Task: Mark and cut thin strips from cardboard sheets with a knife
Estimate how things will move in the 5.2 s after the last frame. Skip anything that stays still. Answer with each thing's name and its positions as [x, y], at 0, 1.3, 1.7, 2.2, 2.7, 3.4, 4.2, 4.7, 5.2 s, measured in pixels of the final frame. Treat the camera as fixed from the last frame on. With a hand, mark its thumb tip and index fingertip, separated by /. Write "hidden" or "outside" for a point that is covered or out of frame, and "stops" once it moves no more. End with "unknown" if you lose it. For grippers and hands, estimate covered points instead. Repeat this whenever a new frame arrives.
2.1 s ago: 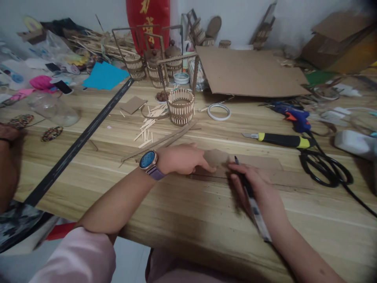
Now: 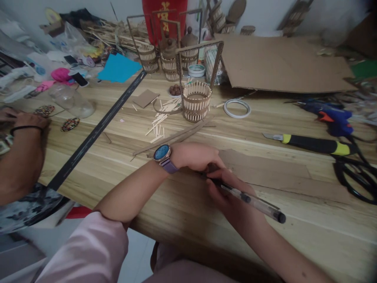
black and clear pen: [246, 198] [261, 196] [264, 198] [308, 207] [257, 193] [353, 202] [266, 140] stops
yellow and black utility knife: [310, 144] [310, 144] [310, 144] [310, 144] [310, 144] [310, 144] [310, 144] [311, 143] [316, 152]
wide rectangular cardboard piece: [257, 168] [257, 168] [257, 168] [257, 168] [257, 168] [257, 168] [257, 168] [278, 190] [292, 184]
long narrow cardboard strip: [272, 182] [272, 182] [272, 182] [272, 182] [272, 182] [272, 182] [270, 170] [265, 158] [265, 158]
left hand: [206, 167]/[221, 178] [206, 168]/[220, 178] [206, 168]/[222, 177] [205, 169]/[225, 173] [205, 167]/[217, 179] [209, 172]/[227, 172] [226, 164]/[231, 158] [239, 183]/[237, 176] [243, 189]/[238, 175]
right hand: [208, 180]/[206, 181] [218, 182]/[216, 181] [222, 181]/[220, 181] [259, 190]/[257, 192] [216, 180]/[213, 180] [299, 176]/[295, 170] [281, 184]/[270, 164] [298, 147]/[287, 137] unknown

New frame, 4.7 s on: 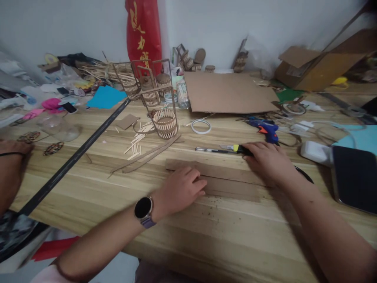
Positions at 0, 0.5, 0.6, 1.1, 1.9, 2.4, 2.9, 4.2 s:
yellow and black utility knife: [252, 151] [249, 157] [247, 159] [249, 162] [232, 189] [244, 177] [255, 192] [245, 193]
wide rectangular cardboard piece: [216, 187] [216, 180] [206, 175] stops
left hand: [201, 188]/[201, 183] [205, 193]/[204, 182] [205, 193]/[204, 179] [205, 196]/[200, 171] [198, 175]/[191, 157] [164, 144]/[162, 151] [129, 231]/[130, 231] [215, 172]/[215, 157]

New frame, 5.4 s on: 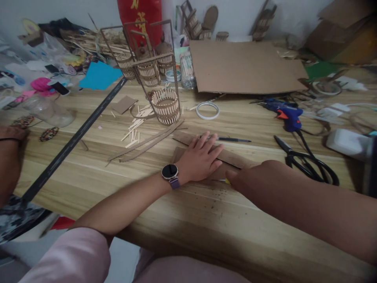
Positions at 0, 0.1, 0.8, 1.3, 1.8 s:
yellow and black utility knife: [242, 185] [242, 184] [244, 186] [246, 187] [249, 188]

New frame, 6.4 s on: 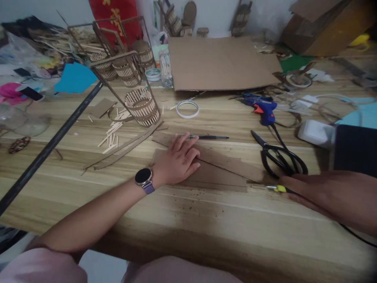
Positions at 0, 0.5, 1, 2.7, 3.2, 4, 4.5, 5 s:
yellow and black utility knife: hidden [233, 186] [231, 186] hidden hidden [198, 178] [197, 178] hidden
left hand: [197, 164]/[196, 158] [197, 159]/[195, 155] [199, 160]/[196, 155] [198, 164]/[196, 155] [195, 158]/[197, 152] [178, 153]/[183, 143] stops

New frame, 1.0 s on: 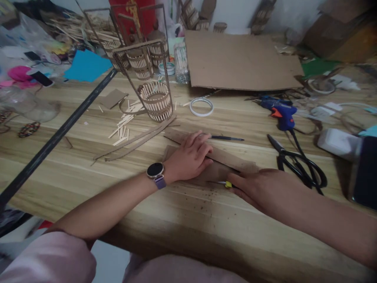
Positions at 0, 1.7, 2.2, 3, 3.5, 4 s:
yellow and black utility knife: [244, 189] hidden hidden [210, 179] [209, 178] hidden
left hand: [211, 161]/[208, 155] [210, 164]/[208, 155] [208, 158]/[210, 151] [190, 152]/[195, 141] stops

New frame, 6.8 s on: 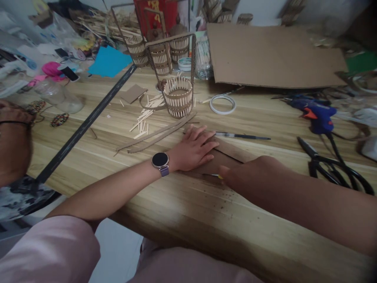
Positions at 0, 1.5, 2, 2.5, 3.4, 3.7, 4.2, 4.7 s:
yellow and black utility knife: [233, 181] [254, 188] hidden hidden hidden [231, 181] [257, 190] [288, 196]
right hand: [246, 180]/[231, 182] [270, 189]/[249, 192] unknown

